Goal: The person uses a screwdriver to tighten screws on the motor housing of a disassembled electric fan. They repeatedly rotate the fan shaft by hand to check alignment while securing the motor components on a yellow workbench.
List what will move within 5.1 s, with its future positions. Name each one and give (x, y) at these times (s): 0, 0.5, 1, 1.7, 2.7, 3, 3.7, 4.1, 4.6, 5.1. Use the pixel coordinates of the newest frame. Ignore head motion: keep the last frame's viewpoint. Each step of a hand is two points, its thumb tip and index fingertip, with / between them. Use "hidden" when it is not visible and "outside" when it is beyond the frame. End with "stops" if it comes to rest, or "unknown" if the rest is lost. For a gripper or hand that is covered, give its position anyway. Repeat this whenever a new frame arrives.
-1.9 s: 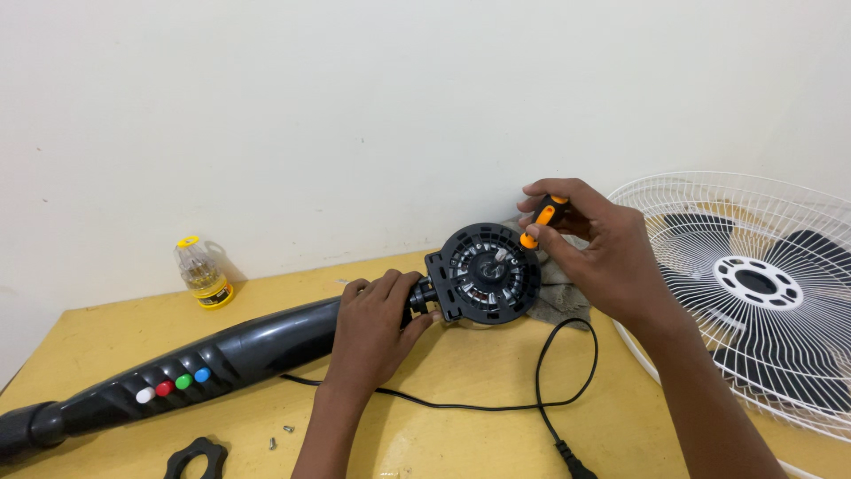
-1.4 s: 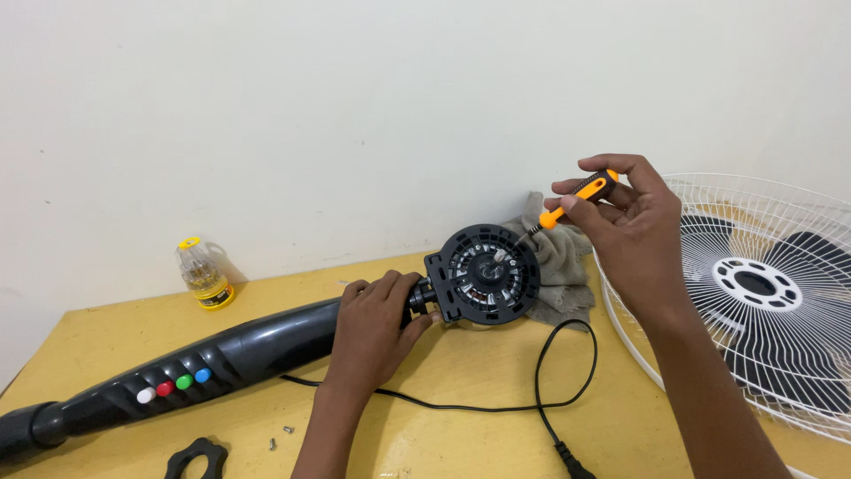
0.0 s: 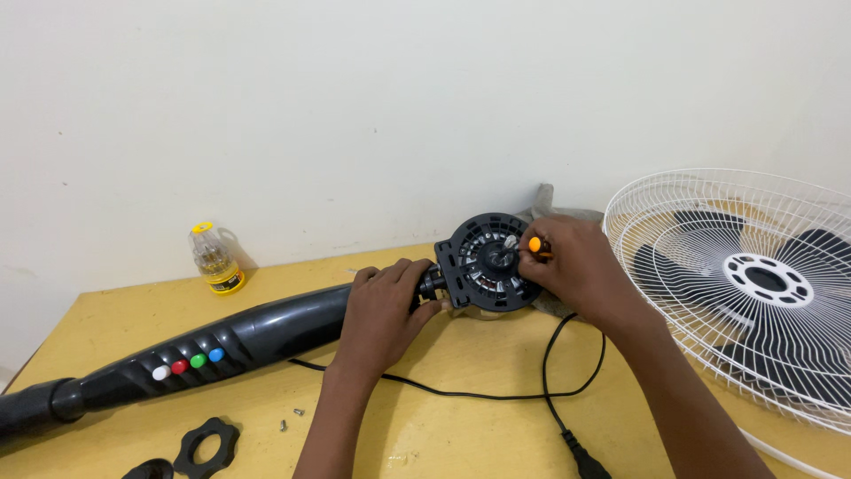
orange and black screwdriver: (537, 246) (542, 238) (545, 236) (600, 195) (344, 386) (328, 398) (606, 215) (566, 226) (569, 231) (578, 225)
black pedestal fan stand with motor: (300, 326) (296, 323) (299, 323) (277, 322) (266, 321) (261, 321) (259, 328) (264, 322) (295, 317) (301, 318)
small metal screw: (299, 411) (299, 411) (299, 411) (299, 411) hidden hidden (557, 204) (523, 218) (525, 223) (533, 233)
left hand: (442, 304)/(426, 264) (442, 298)/(424, 262) (412, 315)/(402, 260) (368, 331)/(353, 271) (366, 325)/(353, 266) (364, 324)/(351, 266) (359, 323)/(345, 266) (386, 313)/(368, 252) (462, 296)/(433, 241) (468, 305)/(427, 259)
right hand: (522, 256)/(529, 248) (518, 242)/(526, 242) (530, 244)/(532, 230) (570, 191)/(568, 200) (326, 409)/(326, 399) (315, 409)/(319, 403) (561, 212)/(562, 200) (529, 225)/(527, 219) (528, 230)/(529, 222) (536, 237)/(538, 238)

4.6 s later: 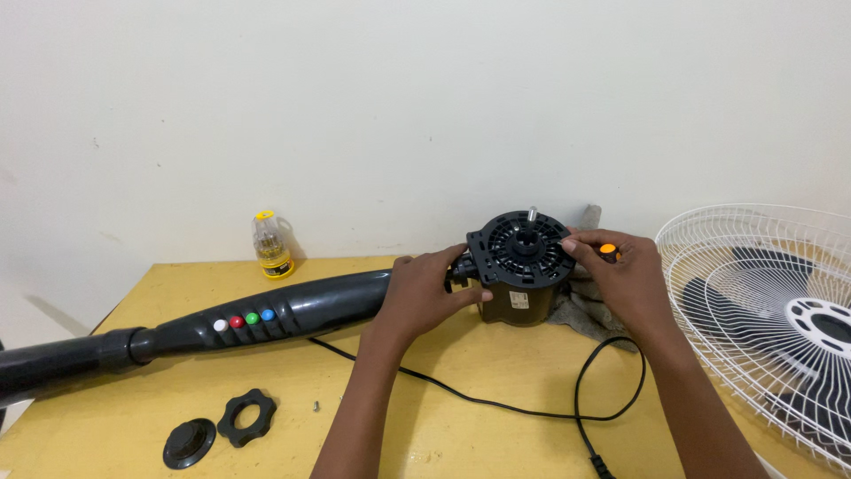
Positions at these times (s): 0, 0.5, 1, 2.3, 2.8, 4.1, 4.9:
orange and black screwdriver: (608, 251) (618, 247) (602, 249) (574, 270) (586, 238) (612, 254) (606, 255)
small metal screw: (564, 238) (570, 251) (555, 259) hidden hidden (567, 268) hidden
left hand: (492, 303)/(470, 247) (497, 312)/(462, 264) (497, 323)/(462, 276) (501, 321)/(469, 249) (493, 318)/(482, 245) stops
right hand: (566, 246)/(568, 239) (573, 254)/(575, 255) (559, 261)/(570, 262) (532, 287)/(556, 295) (539, 239)/(544, 239) (567, 271)/(577, 273) (559, 270)/(574, 270)

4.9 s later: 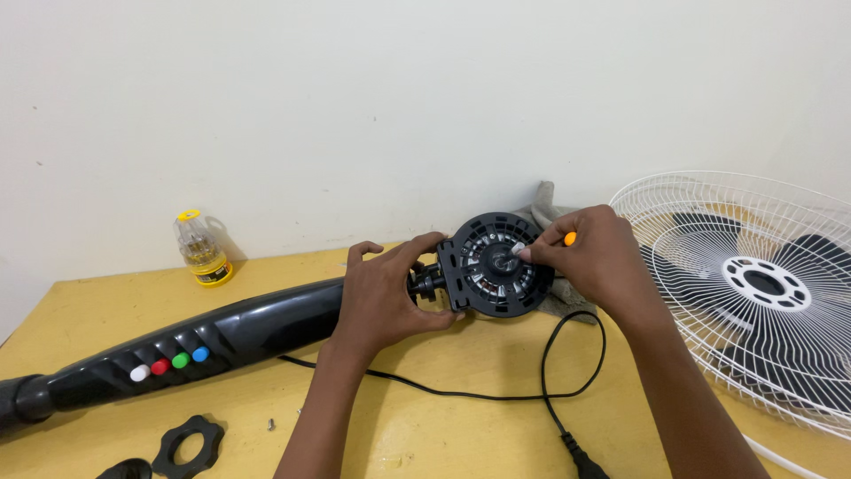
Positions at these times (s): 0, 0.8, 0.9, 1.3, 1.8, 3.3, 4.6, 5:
orange and black screwdriver: (570, 239) (573, 238) (571, 238) (599, 203) (570, 196) (558, 202) (552, 233) (554, 232)
right hand: (524, 259)/(539, 257) (522, 248)/(536, 257) (518, 251)/(536, 257) (569, 205)/(573, 195) (558, 199)/(565, 172) (542, 209)/(548, 182) (522, 247)/(533, 250) (525, 243)/(529, 250)

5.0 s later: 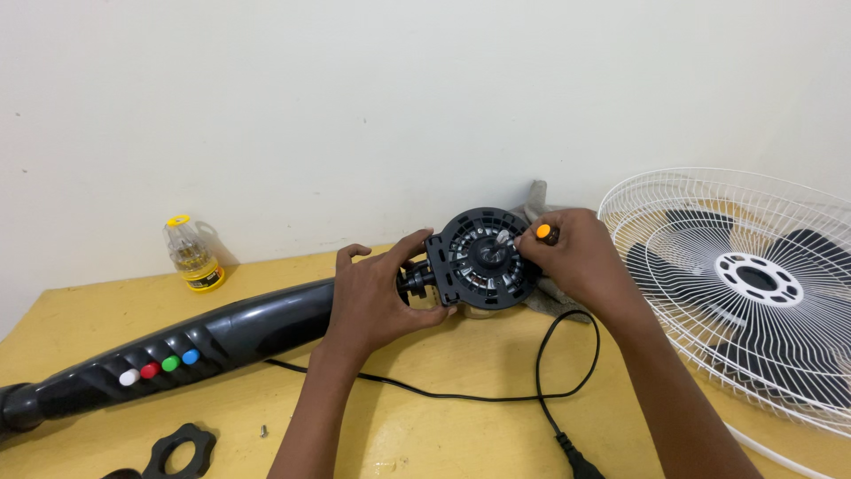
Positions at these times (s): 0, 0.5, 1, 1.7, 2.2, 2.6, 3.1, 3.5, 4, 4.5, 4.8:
orange and black screwdriver: (547, 233) (550, 232) (553, 231) (579, 208) (579, 194) (544, 203) (544, 203) (544, 205) (530, 213) (522, 210) (523, 210)
right hand: (518, 244)/(522, 252) (520, 244)/(527, 251) (521, 245)/(525, 253) (546, 214)/(544, 227) (565, 178)/(563, 142) (527, 199)/(521, 179) (527, 199)/(521, 179) (524, 202)/(521, 182) (499, 226)/(501, 170) (508, 216)/(504, 166) (521, 209)/(508, 164)

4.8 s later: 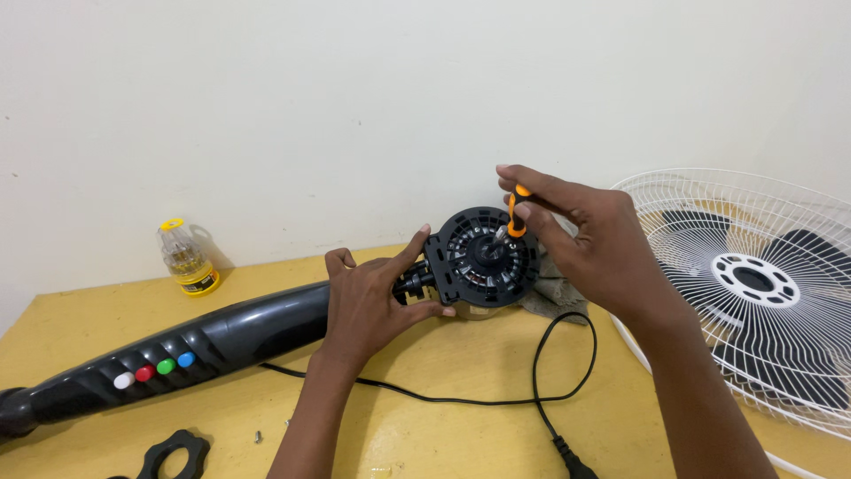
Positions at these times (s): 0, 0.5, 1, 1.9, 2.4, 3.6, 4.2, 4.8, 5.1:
orange and black screwdriver: (517, 213) (527, 209) (523, 210) (527, 208) (520, 206) (537, 213) (535, 210) (532, 210) (524, 216)
right hand: (516, 211)/(502, 166) (503, 214)/(513, 169) (501, 213)/(503, 179) (517, 207)/(518, 175) (499, 222)/(500, 172) (539, 222)/(524, 179) (523, 217)/(530, 185) (516, 212)/(510, 168) (518, 220)/(509, 183)

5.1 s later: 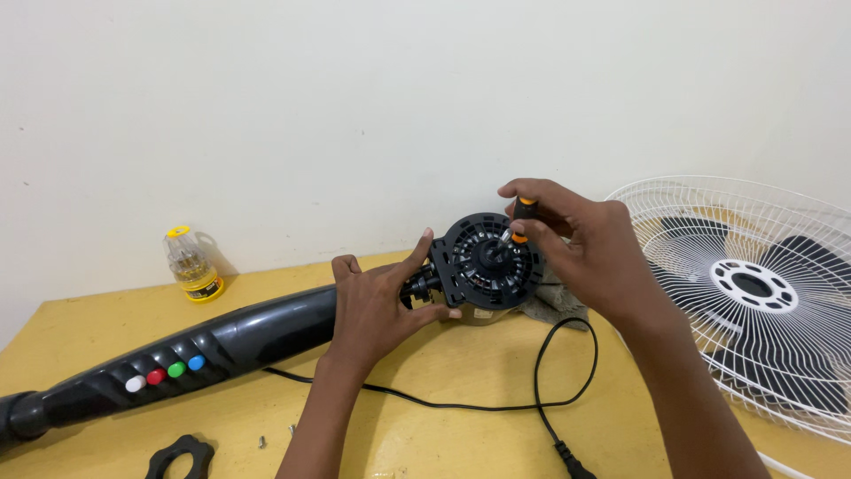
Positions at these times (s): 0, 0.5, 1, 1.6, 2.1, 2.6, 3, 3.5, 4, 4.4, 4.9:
orange and black screwdriver: (523, 220) (531, 213) (540, 208) (529, 215) (531, 207) (532, 207) (535, 211) (536, 209) (535, 207) (536, 210) (527, 215)
right hand: (516, 224)/(508, 188) (510, 221)/(523, 195) (519, 213)/(537, 174) (528, 226)/(518, 189) (519, 215)/(530, 180) (518, 217)/(533, 156) (530, 218)/(521, 183) (526, 217)/(531, 184) (521, 214)/(536, 187) (517, 215)/(544, 191) (523, 218)/(509, 180)

